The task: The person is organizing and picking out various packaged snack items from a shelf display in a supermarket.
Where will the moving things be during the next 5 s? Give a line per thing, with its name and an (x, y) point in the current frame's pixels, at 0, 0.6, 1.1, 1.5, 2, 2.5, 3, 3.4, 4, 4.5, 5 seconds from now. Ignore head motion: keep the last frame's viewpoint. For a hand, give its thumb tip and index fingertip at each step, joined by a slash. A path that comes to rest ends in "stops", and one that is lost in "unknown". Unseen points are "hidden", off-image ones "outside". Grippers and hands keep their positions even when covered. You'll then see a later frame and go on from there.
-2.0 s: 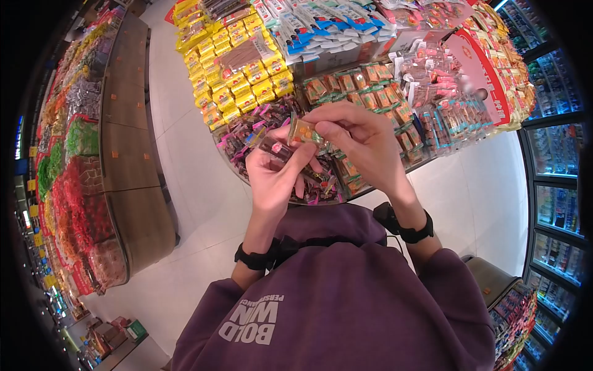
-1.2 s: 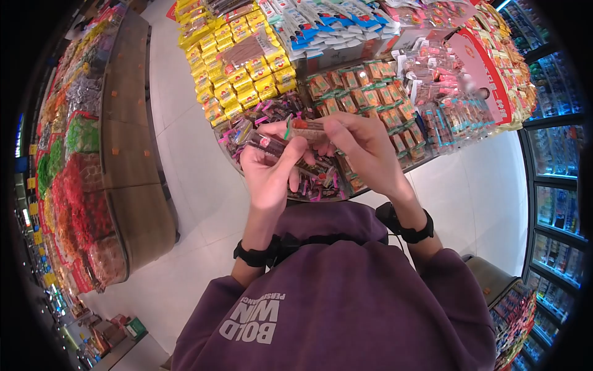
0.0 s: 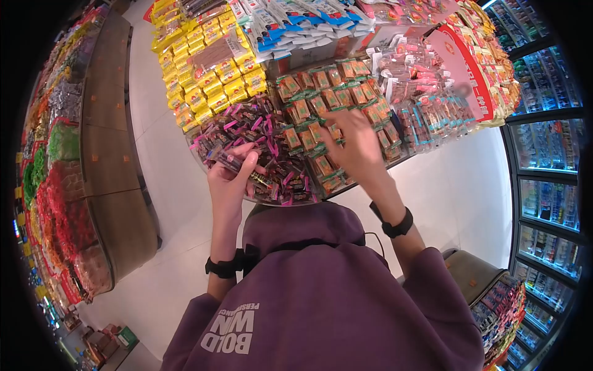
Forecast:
small orange snack packet with green ends: (334, 132) (306, 126) (288, 157) (279, 149) (268, 164) (259, 169) (355, 150) (374, 147) (391, 96) (376, 88) (359, 68)
dark snack stick in clear wrapper: (239, 165) (240, 167) (255, 166) (237, 164) (227, 175) (228, 183) (260, 177) (255, 167) (247, 165) (237, 174) (239, 171)
dark snack stick in clear wrapper: hidden hidden (251, 174) (231, 175) (224, 185) (223, 191) hidden hidden hidden hidden hidden
left hand: (253, 155)/(250, 145) (255, 154)/(252, 142) (278, 160)/(261, 142) (265, 165)/(244, 142) (268, 178)/(249, 152) (260, 178)/(244, 155) (277, 173)/(274, 158) (271, 161)/(268, 148) (263, 161)/(261, 149) (253, 168)/(249, 156) (254, 167)/(252, 154)
right hand: (323, 131)/(327, 119) (294, 132)/(295, 116) (293, 140)/(282, 145) (293, 163)/(291, 140) (286, 173)/(284, 152) (283, 177)/(277, 166) (351, 161)/(358, 149) (368, 151)/(373, 146) (389, 95)/(393, 90) (368, 94)/(375, 84) (355, 73)/(355, 58)

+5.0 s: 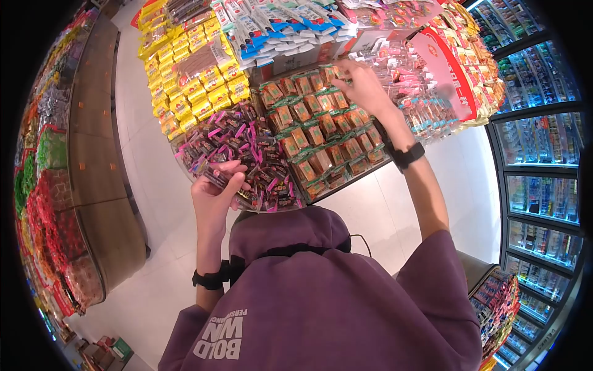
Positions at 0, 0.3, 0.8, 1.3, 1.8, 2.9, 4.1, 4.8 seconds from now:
small orange snack packet with green ends: (341, 73) (327, 80) hidden hidden hidden hidden hidden hidden
dark snack stick in clear wrapper: (223, 179) (218, 187) (216, 188) (211, 195) (212, 192) (206, 198) (148, 190) (84, 189)
dark snack stick in clear wrapper: hidden hidden hidden hidden hidden hidden (145, 204) (94, 221)
left hand: (239, 174)/(236, 161) (232, 180)/(227, 167) (231, 182)/(228, 170) (226, 187)/(223, 175) (230, 183)/(225, 172) (220, 189)/(216, 178) (142, 193)/(141, 183) (93, 212)/(92, 207)
right hand: (337, 78)/(337, 63) (331, 88)/(319, 72) (311, 77)/(306, 60) (265, 104)/(262, 87) (273, 122)/(261, 102) (257, 114)/(259, 95) (163, 190)/(160, 173) (77, 179)/(82, 166)

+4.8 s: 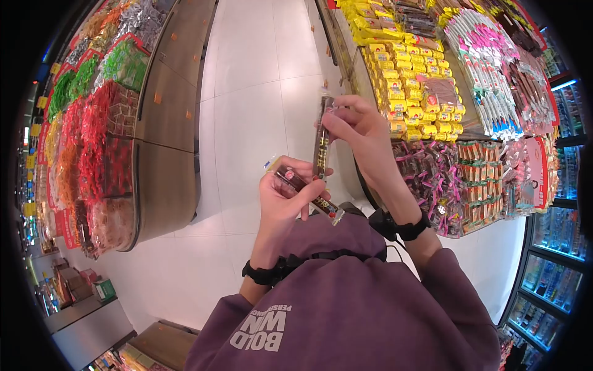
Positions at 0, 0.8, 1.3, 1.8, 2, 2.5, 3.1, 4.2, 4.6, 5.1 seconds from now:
dark snack stick in clear wrapper: (322, 139) (327, 61) (391, 80) (419, 20) (415, 13) hidden hidden hidden hidden hidden
dark snack stick in clear wrapper: (306, 191) (299, 111) (357, 97) (345, 85) (339, 86) (352, 62) (374, 44) (388, 40) (422, 29) (418, 31)
left hand: (313, 179)/(309, 170) (315, 102)/(313, 91) (371, 85)/(373, 86) (350, 63)/(355, 72) (342, 61)/(347, 71) (345, 40)/(358, 49) (370, 38)/(370, 37) (378, 60)/(370, 42) (363, 57)/(357, 46) (348, 48)/(346, 44)
right hand: (326, 119)/(328, 105) (328, 83)/(334, 48) (404, 87)/(402, 78) (432, 29)/(428, 24) (426, 25)/(425, 21) (423, 30)/(427, 29) (394, 51)/(397, 42) (412, 46)/(408, 37) (433, 35)/(430, 33) (429, 32)/(427, 32)

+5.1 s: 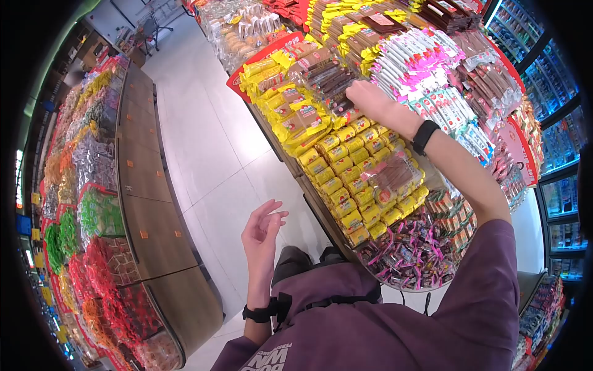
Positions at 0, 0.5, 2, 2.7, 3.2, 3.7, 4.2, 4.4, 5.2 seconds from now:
dark snack stick in clear wrapper: (344, 104) (356, 102) stops
flat brown snack packet with yellow ends: (306, 118) (303, 116) (228, 176) (224, 160) (235, 162) (249, 140) (283, 128) (304, 64) (319, 27)
left hand: (277, 215)/(274, 201) (245, 187)/(249, 179) (213, 177)/(208, 170) (209, 168)/(205, 151) (216, 172)/(207, 159) (238, 147)/(233, 139) (270, 131)/(272, 126) (270, 119)/(278, 117) (249, 114)/(257, 117)
right hand: (356, 99)/(354, 100) (299, 120)/(308, 106) (228, 177)/(218, 169) (213, 171)/(218, 157) (237, 159)/(228, 158) (233, 153)/(245, 133) (275, 130)/(283, 111) (304, 68)/(308, 54) (307, 29)/(322, 25)

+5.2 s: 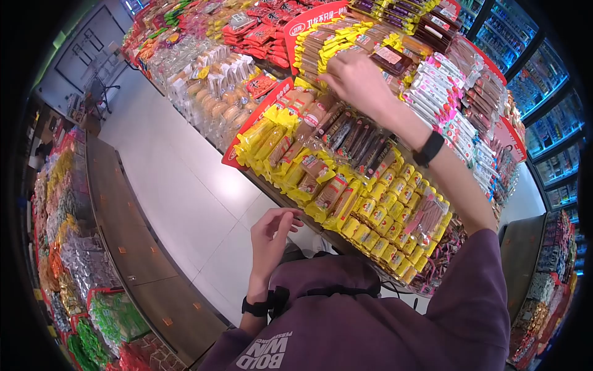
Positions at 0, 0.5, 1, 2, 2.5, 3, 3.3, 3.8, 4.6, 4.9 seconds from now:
flat brown snack packet with yellow ends: (315, 167) (308, 167) (312, 188) (325, 190) (330, 197) (323, 196) (334, 198) (329, 197) (321, 177) (338, 109)
left hand: (290, 214)/(297, 213) (291, 213)/(297, 212) (302, 203)/(300, 190) (318, 202)/(305, 178) (320, 213)/(315, 202) (318, 204)/(305, 177) (321, 204)/(318, 199) (327, 212)/(321, 194) (324, 197)/(307, 180) (327, 193)/(312, 170)
right hand: (322, 85)/(337, 76) (307, 172)/(315, 155) (322, 189)/(314, 182) (341, 198)/(345, 180) (347, 210)/(347, 196) (339, 209)/(344, 184) (342, 199)/(346, 181) (341, 202)/(343, 173) (322, 191)/(329, 167) (338, 115)/(345, 96)

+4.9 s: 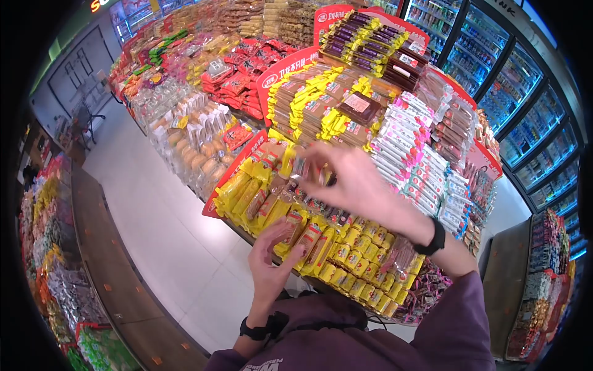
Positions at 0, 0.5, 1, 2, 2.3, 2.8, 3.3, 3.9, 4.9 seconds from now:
flat brown snack packet with yellow ends: (306, 169) (326, 96) (322, 97) hidden hidden hidden hidden hidden hidden
square dark red snack pack: (359, 106) hidden hidden (374, 90) (304, 236) (306, 255) (323, 248) (324, 249) (324, 240)
left hand: (300, 246)/(285, 226) (279, 252)/(274, 241) (283, 254)/(280, 243) (277, 255)/(278, 246) (289, 242)/(299, 230) (303, 259)/(305, 248) (301, 258)/(299, 242) (303, 259)/(301, 248) (319, 256)/(304, 236)
right hand: (305, 178)/(312, 158) (319, 103)/(329, 95) (322, 104)/(328, 97) (380, 104)/(366, 87) (337, 255)/(319, 247) (326, 262)/(329, 241) (332, 260)/(330, 246) (336, 258)/(338, 244) (334, 247)/(330, 231)

